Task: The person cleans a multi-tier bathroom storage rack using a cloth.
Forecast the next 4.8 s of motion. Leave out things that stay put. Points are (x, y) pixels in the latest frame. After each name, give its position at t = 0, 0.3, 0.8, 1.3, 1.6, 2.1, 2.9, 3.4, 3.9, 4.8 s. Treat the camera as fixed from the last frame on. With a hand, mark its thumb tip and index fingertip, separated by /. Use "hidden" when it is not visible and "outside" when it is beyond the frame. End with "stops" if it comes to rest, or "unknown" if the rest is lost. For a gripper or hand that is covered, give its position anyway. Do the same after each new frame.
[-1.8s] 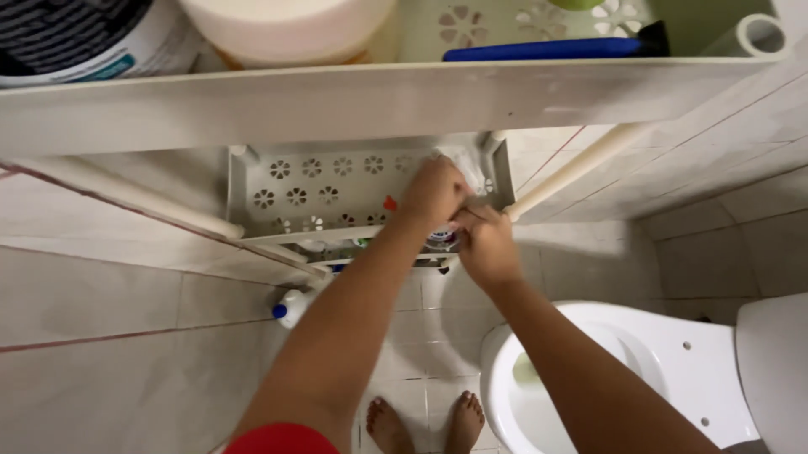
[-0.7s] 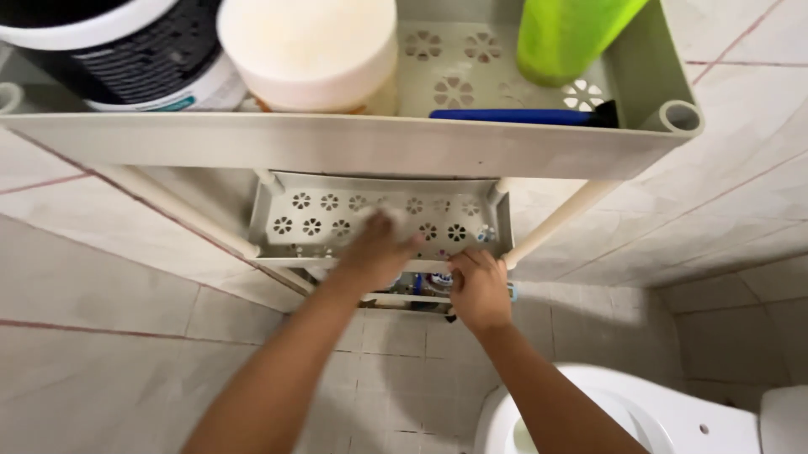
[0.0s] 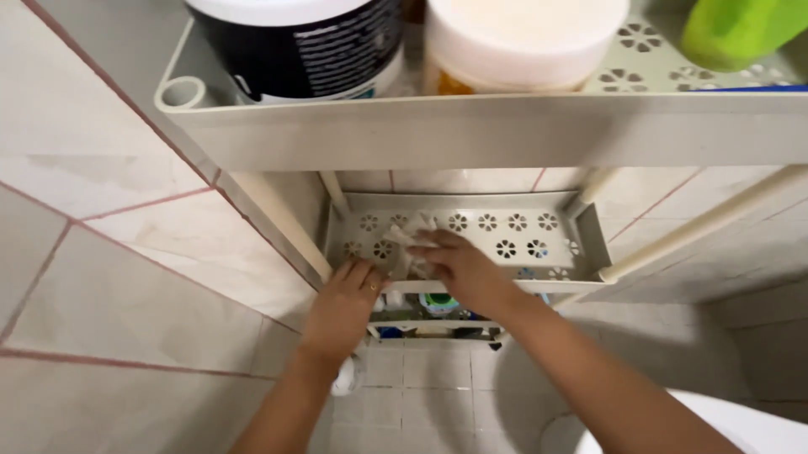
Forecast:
white cleaning cloth: (409, 240) (402, 241) (367, 227) (371, 216) (490, 228) (383, 233) (424, 243) (538, 226) (372, 233) (543, 261)
left hand: (381, 290)/(378, 279) (355, 289)/(346, 270) (320, 227)/(278, 221) (316, 230)/(284, 229) (316, 229)/(289, 230) (321, 239)/(301, 247) (328, 238)/(304, 244) stops
right hand: (435, 271)/(408, 248) (427, 250)/(403, 223) (382, 265)/(356, 257) (383, 257)/(360, 244) (505, 246)/(496, 227) (398, 267)/(377, 262) (441, 248)/(426, 236) (541, 261)/(545, 244) (349, 283)/(337, 266) (528, 289)/(525, 277)

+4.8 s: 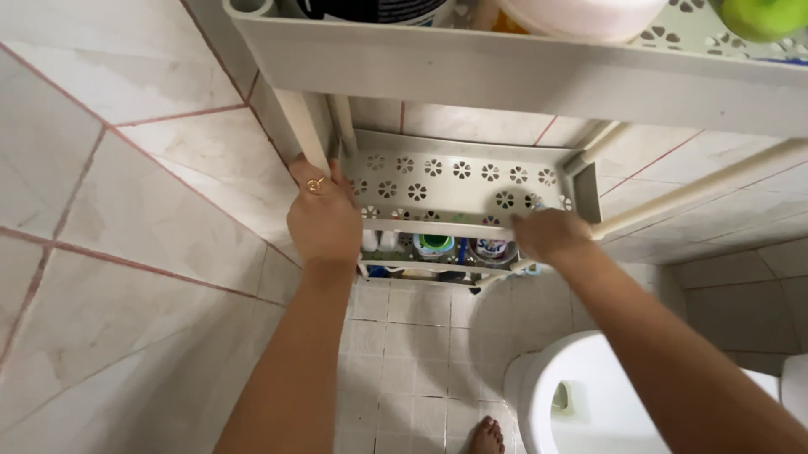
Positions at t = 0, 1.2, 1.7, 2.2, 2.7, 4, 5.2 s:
white cleaning cloth: (538, 206) (444, 176) (527, 171) (542, 179) (468, 170) hidden (377, 162)
right hand: (522, 231)/(518, 221) (445, 187)/(434, 175) (529, 186)/(534, 180) (554, 206)/(542, 189) (430, 190)/(443, 167) (369, 207)/(369, 205) (396, 199)/(382, 195)

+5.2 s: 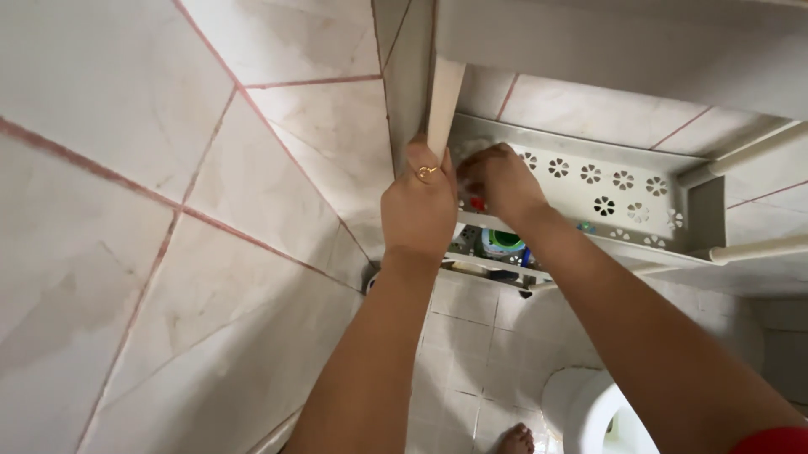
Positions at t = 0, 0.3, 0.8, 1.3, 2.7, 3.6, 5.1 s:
white cleaning cloth: (470, 154) (467, 146) (462, 134) (609, 187) (628, 205) hidden (521, 168)
left hand: (444, 152)/(422, 147) (443, 152)/(421, 149) (451, 156)/(427, 149) (451, 161)/(428, 155) (452, 160)/(425, 157) (452, 161)/(431, 158) (450, 163)/(429, 164)
right hand: (483, 196)/(468, 189) (432, 153)/(439, 158) (456, 169)/(450, 158) (631, 212)/(620, 206) (642, 249)/(629, 250) (579, 245)/(568, 240) (532, 185)/(525, 169)

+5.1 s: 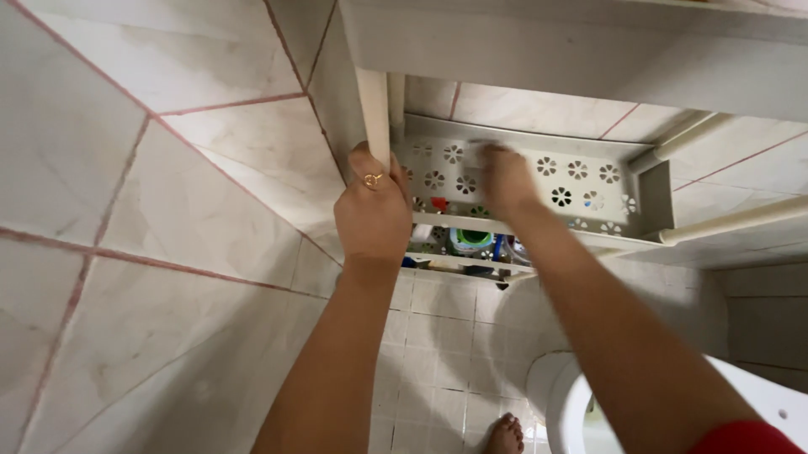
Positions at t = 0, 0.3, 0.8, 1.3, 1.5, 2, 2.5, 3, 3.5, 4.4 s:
white cleaning cloth: (477, 156) (469, 153) (564, 174) (527, 171) (620, 193) (495, 156) (431, 179) (433, 177) (609, 209) (584, 212)
left hand: (393, 159)/(372, 162) (392, 159)/(372, 157) (395, 164)/(368, 156) (393, 158)/(370, 165) (392, 159)/(366, 162) (391, 161)/(365, 164) (390, 160)/(364, 157) (391, 157)/(367, 163) (392, 158)/(365, 158) (394, 156)/(361, 146)
right hand: (490, 173)/(482, 158) (464, 175)/(457, 170) (516, 196)/(528, 158) (499, 206)/(500, 193) (562, 211)/(580, 203) (457, 184)/(473, 170) (393, 208)/(395, 203) (409, 209)/(409, 213) (598, 237)/(586, 227) (570, 235)/(559, 225)

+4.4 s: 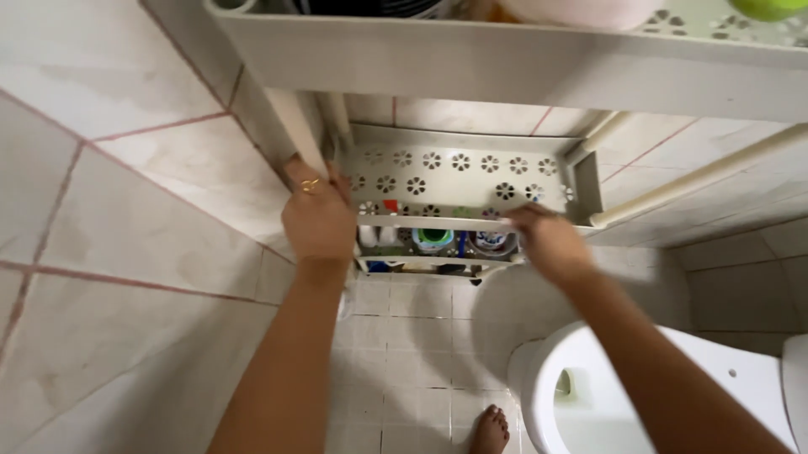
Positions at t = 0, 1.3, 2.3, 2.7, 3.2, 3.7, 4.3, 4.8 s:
white cleaning cloth: (528, 206) (450, 214) (387, 201) (515, 195) (440, 162) (552, 171) (548, 168) (531, 208)
left hand: (336, 170)/(302, 163) (434, 221)/(439, 222) (364, 222)/(374, 211) (512, 231)/(520, 222) (444, 195)/(443, 182) (567, 214)/(562, 175) (561, 210)/(559, 183) (522, 226)/(515, 222)
right hand: (518, 228)/(507, 220) (534, 229)/(543, 225) (532, 223)/(535, 222) (547, 227)/(553, 221) (584, 203)/(595, 175) (588, 210)/(587, 173) (590, 207)/(587, 170) (576, 214)/(580, 174)

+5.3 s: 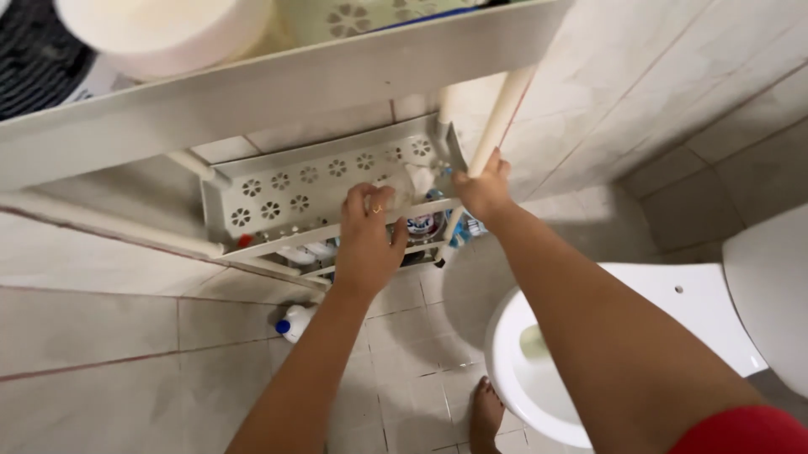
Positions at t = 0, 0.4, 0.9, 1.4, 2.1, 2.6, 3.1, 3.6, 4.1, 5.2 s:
white cleaning cloth: (412, 182) (414, 187) (411, 191) (414, 186) (413, 160) (244, 199) (424, 141) (329, 174) (232, 199) (312, 186)
small red plastic piece: (245, 240) (245, 240) (245, 240) (245, 240) (245, 240) (245, 240) (245, 240) (245, 240) (245, 240) (267, 216)
left hand: (400, 218)/(391, 189) (384, 210)/(373, 189) (386, 209)/(377, 193) (432, 194)/(432, 192) (447, 156)/(406, 152) (309, 198)/(251, 194) (458, 177)/(440, 162) (355, 190)/(332, 178) (307, 187)/(258, 181) (408, 167)/(343, 162)
right hand: (457, 178)/(487, 148) (521, 307)/(528, 283) unknown

